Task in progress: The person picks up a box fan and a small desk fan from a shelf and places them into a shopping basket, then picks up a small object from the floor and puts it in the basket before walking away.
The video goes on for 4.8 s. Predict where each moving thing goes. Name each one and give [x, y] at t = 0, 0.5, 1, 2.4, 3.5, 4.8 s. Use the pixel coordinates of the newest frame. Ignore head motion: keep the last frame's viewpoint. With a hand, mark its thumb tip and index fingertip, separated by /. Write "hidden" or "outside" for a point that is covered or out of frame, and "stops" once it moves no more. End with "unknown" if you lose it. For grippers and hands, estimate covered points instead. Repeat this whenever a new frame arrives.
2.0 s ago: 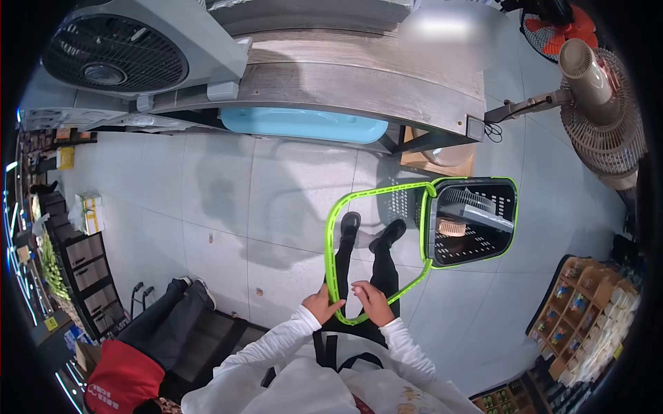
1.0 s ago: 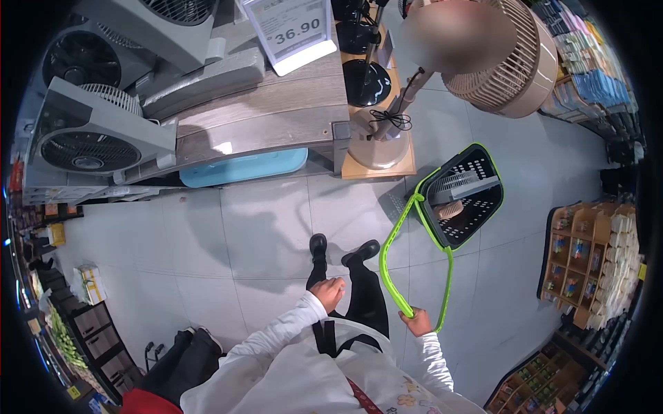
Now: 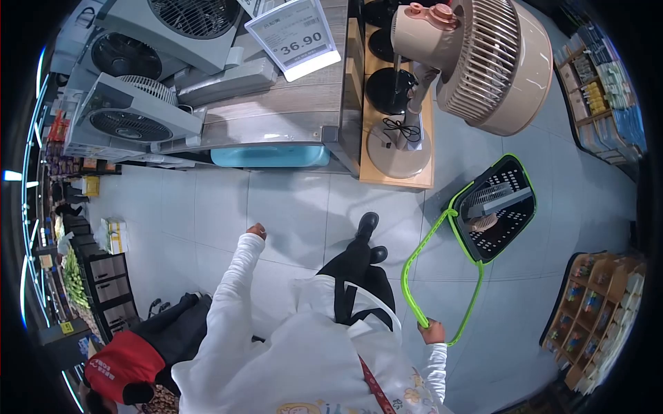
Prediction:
black shopping basket with green handle: [491, 211] [477, 210] [480, 224] [351, 268] [258, 233] [211, 217]
left hand: [264, 233]/[261, 231] [241, 244]/[241, 242] [244, 251]/[245, 252] [248, 305]/[249, 305] [220, 276]/[219, 279] [142, 225]/[148, 231]
right hand: [419, 324]/[424, 324] [410, 321]/[414, 320] [409, 327]/[414, 326] [303, 313]/[308, 320] [223, 263]/[222, 267] [184, 233]/[186, 237]

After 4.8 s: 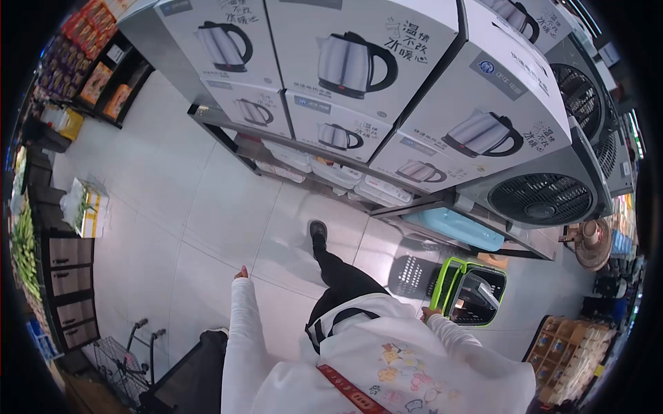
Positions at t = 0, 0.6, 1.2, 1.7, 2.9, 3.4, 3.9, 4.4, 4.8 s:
black shopping basket with green handle: [470, 293] [465, 284] [451, 281] [452, 286] [379, 257] stops
left hand: [245, 265]/[247, 275] [263, 209]/[256, 219] [279, 185]/[278, 188] [292, 215]/[296, 216] [283, 216]/[285, 217] [295, 218]/[297, 218] [300, 218]/[302, 218] stops
right hand: [421, 308]/[422, 312] [378, 292]/[380, 297] [334, 274]/[337, 277] [337, 279]/[339, 281] [319, 219]/[322, 216] [315, 199]/[320, 197] [320, 198]/[324, 194] [324, 195]/[324, 194] [325, 202]/[325, 202]

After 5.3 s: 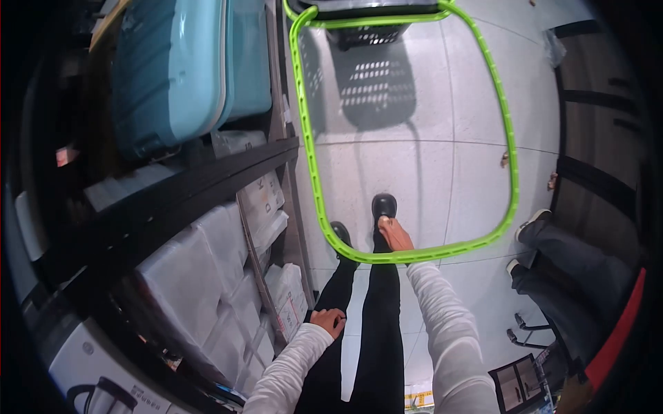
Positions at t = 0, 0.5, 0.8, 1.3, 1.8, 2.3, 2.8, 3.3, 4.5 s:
black shopping basket with green handle: [371, 21] [371, 21] outside outside outside outside outside outside hidden
small brown mushroom: [383, 220] [467, 270] [509, 270] [640, 224] hidden hidden hidden hidden hidden
left hand: [341, 322]/[341, 317] [428, 273]/[427, 267] [408, 236]/[410, 248] [355, 238]/[371, 255] [326, 127]/[365, 186] outside/[460, 59] [322, 15]/[320, 80] unknown
right hand: [384, 232]/[383, 225] [460, 276]/[472, 257] [509, 266]/[509, 256] unknown

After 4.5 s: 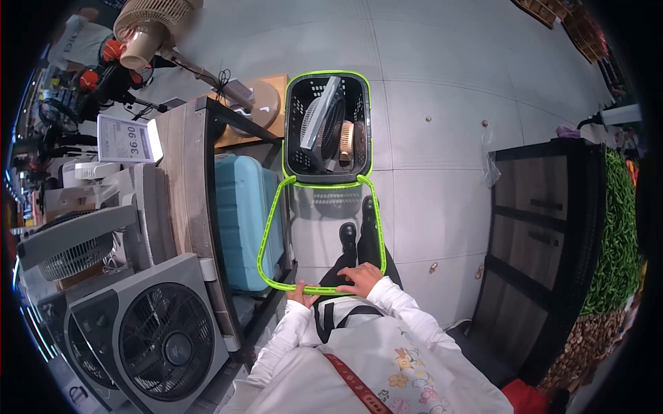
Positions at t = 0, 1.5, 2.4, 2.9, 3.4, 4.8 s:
black shopping basket with green handle: [327, 131] [301, 82] [299, 72] [307, 35] [312, 20] [293, 19]
left hand: [303, 282]/[301, 282] [322, 174]/[283, 171] [303, 142]/[294, 119] [349, 90]/[347, 88] [379, 51]/[376, 55] outside
right hand: [341, 289]/[343, 274] [392, 173]/[393, 167] [387, 122]/[388, 114] [403, 70]/[404, 66] [410, 25]/[416, 23] outside

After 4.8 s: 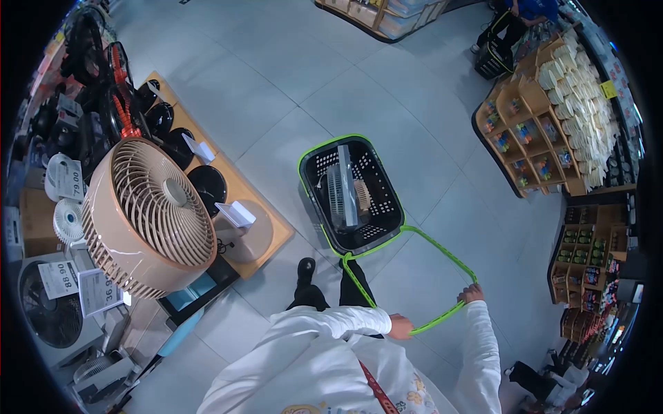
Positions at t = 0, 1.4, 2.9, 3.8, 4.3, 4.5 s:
black shopping basket with green handle: [351, 199] [299, 114] [226, 50] [193, 40] [186, 33] [185, 30]
left hand: [409, 337]/[404, 334] [397, 215]/[393, 216] [268, 108]/[265, 108] [223, 75]/[222, 79] [218, 53]/[220, 57] [219, 46]/[221, 49]
right hand: [459, 301]/[461, 301] [432, 168]/[437, 166] [299, 78]/[297, 81] [248, 48]/[249, 49] [240, 30]/[241, 30] [238, 21]/[240, 20]

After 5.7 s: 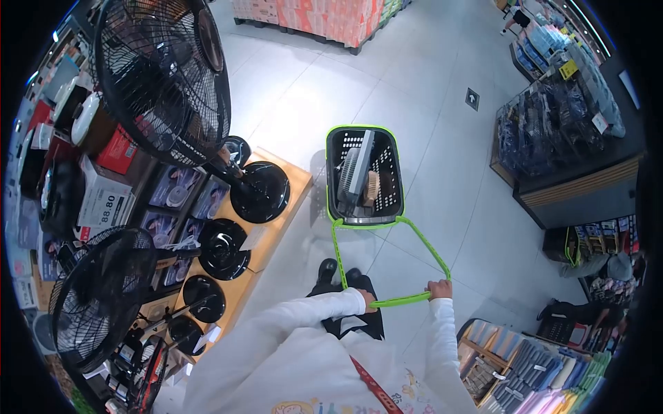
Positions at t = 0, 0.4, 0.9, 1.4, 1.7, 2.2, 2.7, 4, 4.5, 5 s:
black shopping basket with green handle: [365, 178] [375, 160] [387, 136] [379, 122] [364, 109] [334, 86] [313, 75] [252, 54] [231, 54] [213, 58]
left hand: [375, 310]/[369, 307] [416, 285]/[410, 282] [460, 235]/[453, 238] [461, 214]/[454, 217] [448, 196]/[443, 199] [423, 147]/[419, 151] [401, 114]/[398, 119] [313, 64]/[312, 67] [280, 52]/[280, 54] [257, 63]/[257, 66]
right hand: [425, 289]/[430, 290] [458, 256]/[460, 258] [482, 205]/[485, 204] [478, 184]/[480, 184] [466, 163]/[469, 163] [439, 116]/[442, 116] [416, 90]/[417, 89] [328, 46]/[329, 45] [298, 37]/[300, 36] [276, 44]/[277, 43]

